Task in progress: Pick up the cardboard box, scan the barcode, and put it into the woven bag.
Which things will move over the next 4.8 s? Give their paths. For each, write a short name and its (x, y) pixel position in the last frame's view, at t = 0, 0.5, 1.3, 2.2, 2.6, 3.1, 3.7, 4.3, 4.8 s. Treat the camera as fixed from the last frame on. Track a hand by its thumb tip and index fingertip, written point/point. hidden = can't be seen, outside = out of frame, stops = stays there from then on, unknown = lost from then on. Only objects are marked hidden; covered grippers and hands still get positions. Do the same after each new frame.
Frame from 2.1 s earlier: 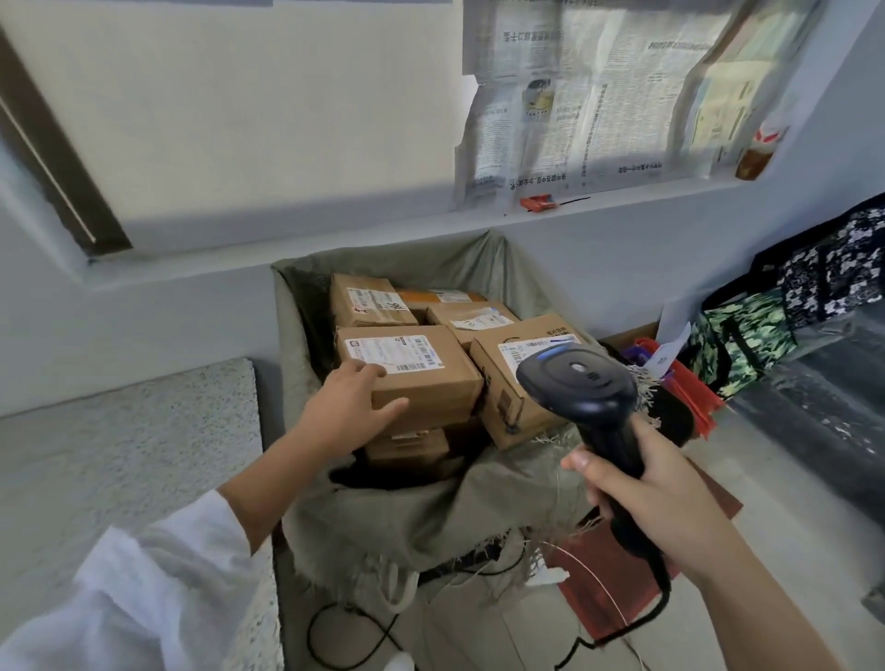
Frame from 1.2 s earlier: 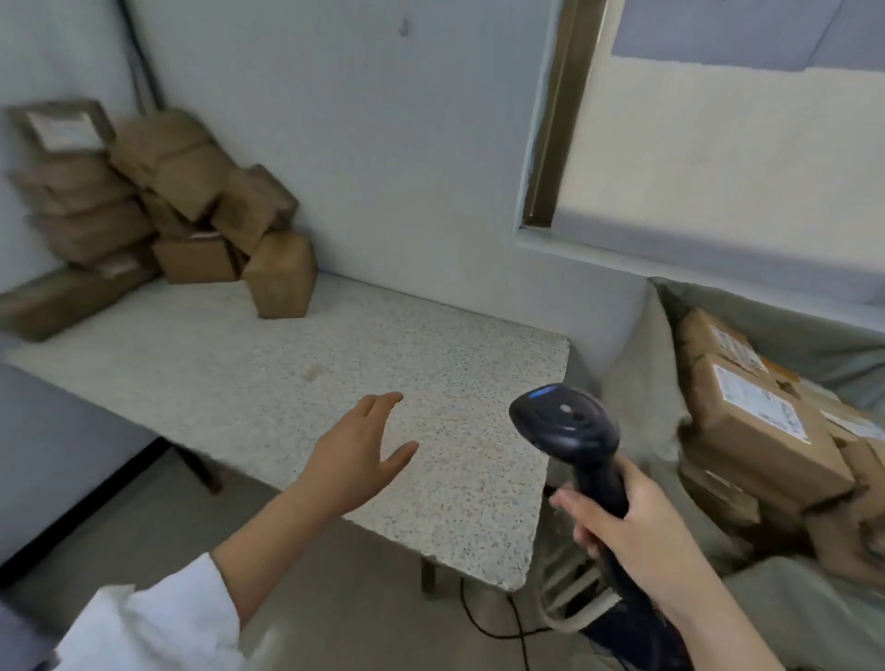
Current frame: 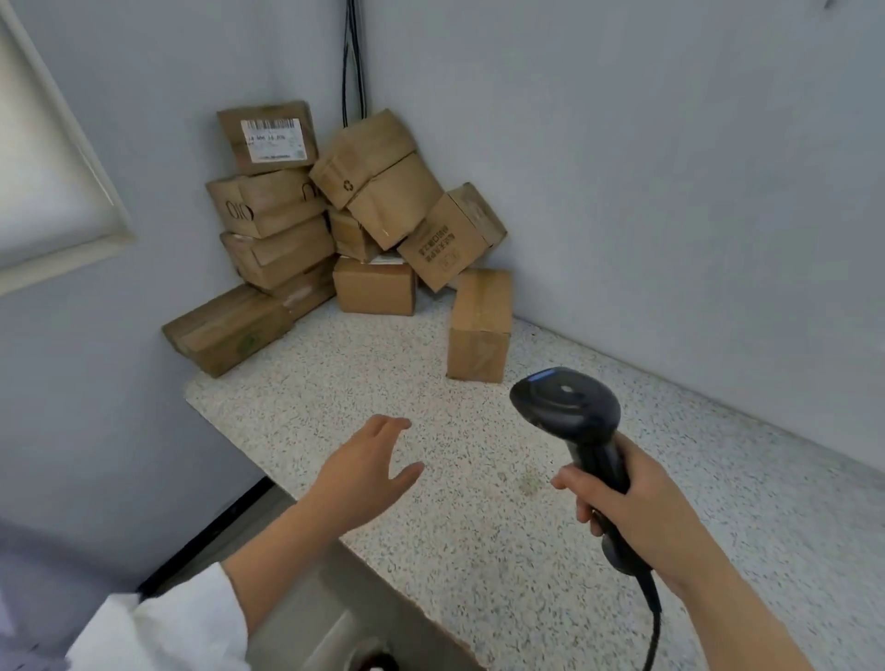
black handheld barcode scanner: (586, 437) (577, 349) (585, 349) (583, 376) (579, 382) (554, 385) (536, 374) (521, 382) (502, 388)
plain cardboard box with white label: (480, 325) (487, 324) (493, 365) (446, 397) (434, 399) (427, 396) (451, 407) (435, 406) (435, 417)
left hand: (427, 455)/(414, 409) (499, 316)/(482, 294) (493, 366)/(479, 323) (421, 373)/(410, 352) (464, 410)/(424, 359) (435, 397)/(404, 353) (470, 392)/(428, 349) (412, 376)/(414, 342) (403, 433)/(400, 369)
right hand: (554, 468)/(561, 457) (540, 367)/(546, 367) (547, 363)/(555, 366) (549, 391)/(553, 394) (542, 399)/(550, 399) (523, 403)/(529, 401) (507, 392)/(514, 390) (492, 402)/(499, 397) (477, 410)/(486, 401)

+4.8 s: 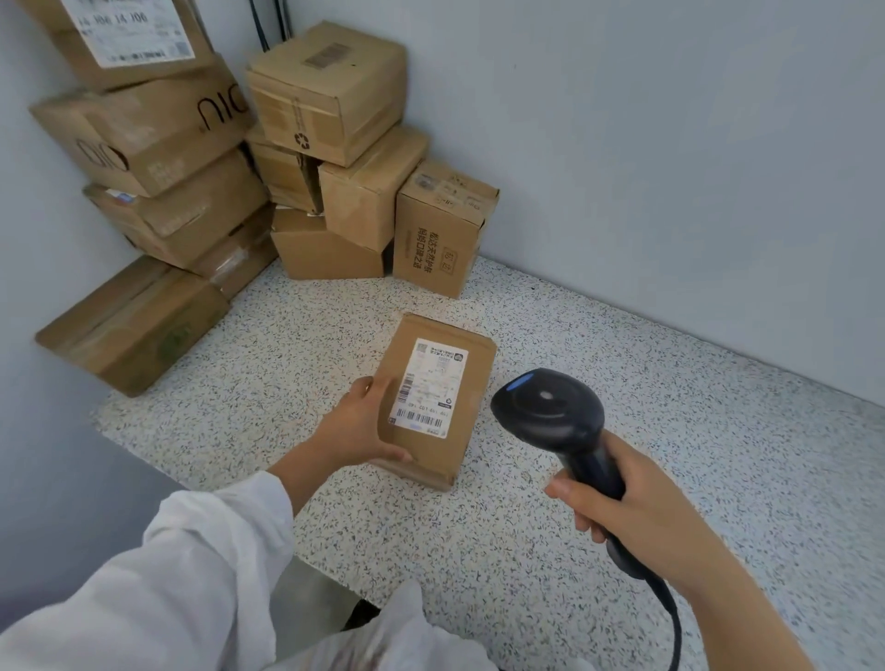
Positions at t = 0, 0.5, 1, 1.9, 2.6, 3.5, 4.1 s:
black handheld barcode scanner: (575, 443) (586, 470) (587, 483) (655, 520) (783, 617) hidden hidden
plain cardboard box with white label: (430, 400) (450, 400) (455, 399) (455, 400) (479, 437) outside hidden
left hand: (413, 460)/(392, 371) (417, 450)/(419, 364) (419, 450)/(423, 362) (490, 467)/(424, 366) (500, 523)/(422, 405) outside unknown
right hand: (544, 479)/(554, 463) (567, 514)/(578, 494) (568, 529)/(576, 511) (623, 567)/(636, 544) (729, 658)/(727, 636) unknown

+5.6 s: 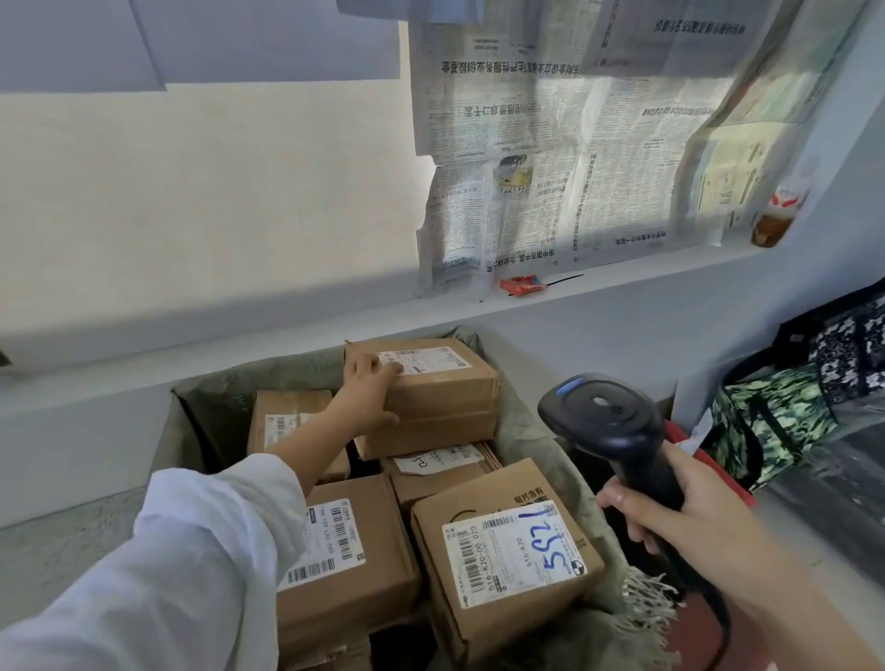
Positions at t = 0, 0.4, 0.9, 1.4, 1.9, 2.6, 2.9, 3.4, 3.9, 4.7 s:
black handheld barcode scanner: (628, 451) (618, 458) (535, 493) outside hidden hidden hidden hidden hidden hidden
left hand: (400, 415)/(398, 364) (397, 421)/(396, 366) (394, 465)/(391, 418) outside unknown
right hand: (600, 488)/(608, 482) (590, 498)/(600, 489) (516, 543)/(528, 525) outside unknown

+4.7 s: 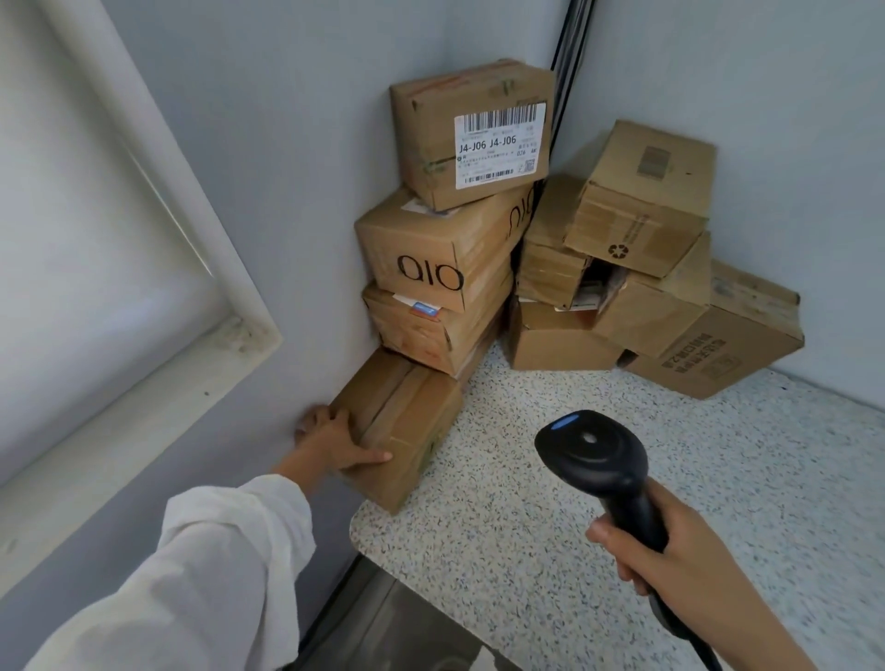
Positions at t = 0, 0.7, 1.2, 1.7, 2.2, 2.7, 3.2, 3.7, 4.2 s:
black handheld barcode scanner: (617, 487) (636, 494) (645, 498) (645, 503) (670, 536) (662, 538) (736, 562) (842, 619) outside
flat cardboard box with green logo: (390, 425) (386, 424) (383, 425) (383, 420) (384, 420) (391, 423) (464, 493) (566, 490) (571, 485)
left hand: (392, 454)/(345, 409) (416, 485)/(358, 420) (402, 465)/(398, 438) (393, 505)/(411, 458) (385, 501)/(420, 493) (361, 521)/(381, 493) (458, 540)/(467, 504) (550, 521)/(555, 482) (563, 548)/(538, 484)
right hand: (584, 524)/(599, 518) (601, 529)/(613, 523) (609, 532)/(620, 526) (609, 535)/(621, 529) (631, 569)/(645, 563) (626, 571)/(644, 566) (697, 597)/(710, 592) (798, 655)/(811, 648) outside

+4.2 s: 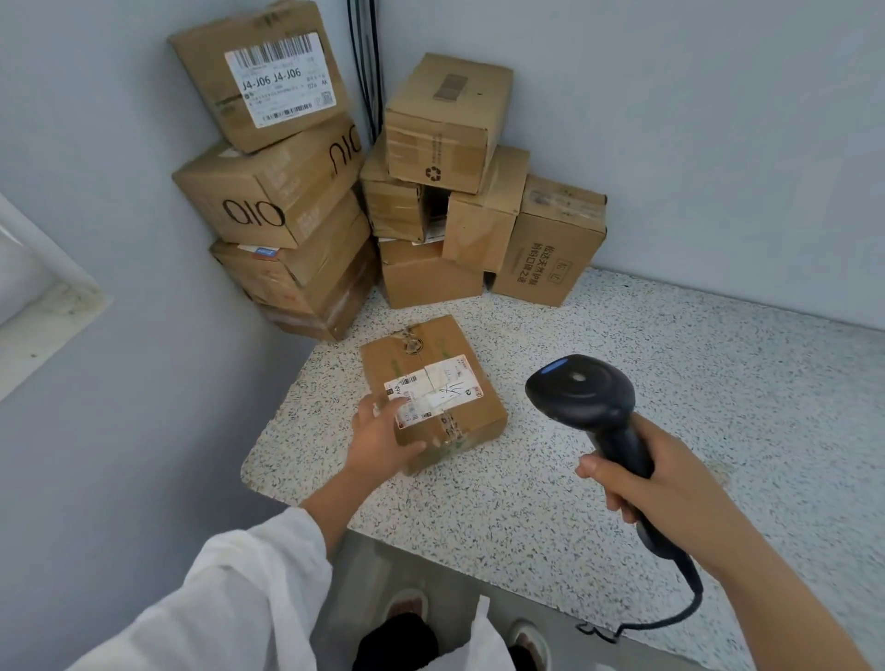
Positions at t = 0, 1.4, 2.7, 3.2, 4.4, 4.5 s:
black handheld barcode scanner: (606, 426) (689, 487) (739, 512) (729, 505) (811, 527) outside
flat cardboard box with green logo: (434, 392) (552, 397) (587, 413) (590, 430) (723, 442) (781, 424)
left hand: (423, 441)/(401, 395) (518, 436)/(502, 389) (566, 484)/(524, 375) (575, 475)/(505, 395) (644, 478)/(584, 415) (681, 480)/(631, 399)
right hand: (573, 457)/(588, 454) (663, 519)/(679, 510) (713, 545)/(732, 537) (699, 536)/(715, 531) (766, 543)/(783, 536) (837, 587)/(861, 586)

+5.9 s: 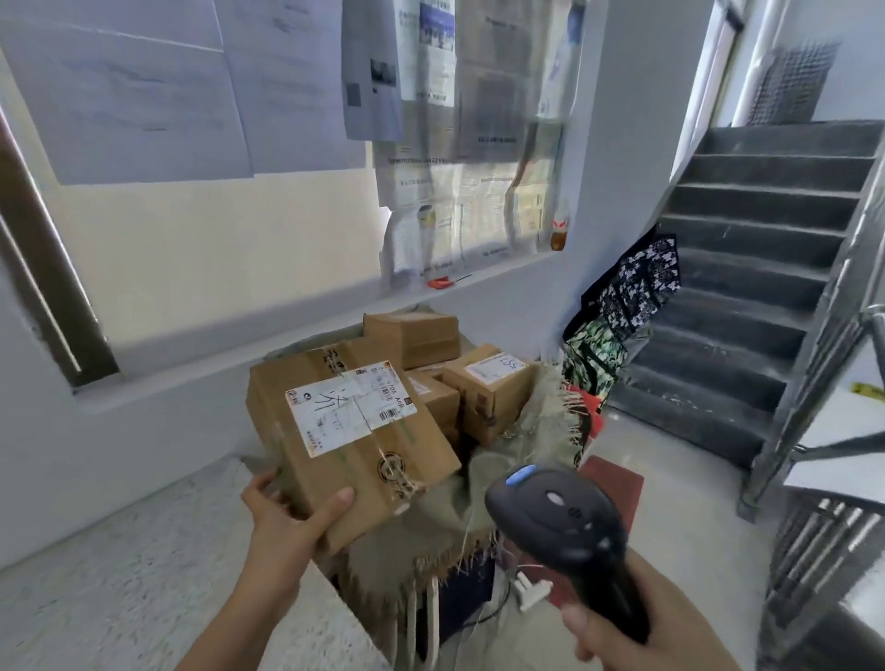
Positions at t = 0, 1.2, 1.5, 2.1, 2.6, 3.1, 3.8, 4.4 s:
black handheld barcode scanner: (584, 551) (530, 300) (529, 303) (474, 332) (244, 575) outside hidden hidden
flat cardboard box with green logo: (353, 436) (403, 325) (398, 326) (414, 313) hidden hidden hidden hidden
left hand: (345, 490)/(284, 457) (365, 329)/(330, 353) (354, 335)/(327, 360) (349, 396)/(344, 410) outside unknown
right hand: (560, 627)/(552, 576) (522, 313)/(523, 311) (523, 316)/(525, 314) (471, 354)/(472, 350) (237, 640)/(235, 614) outside unknown

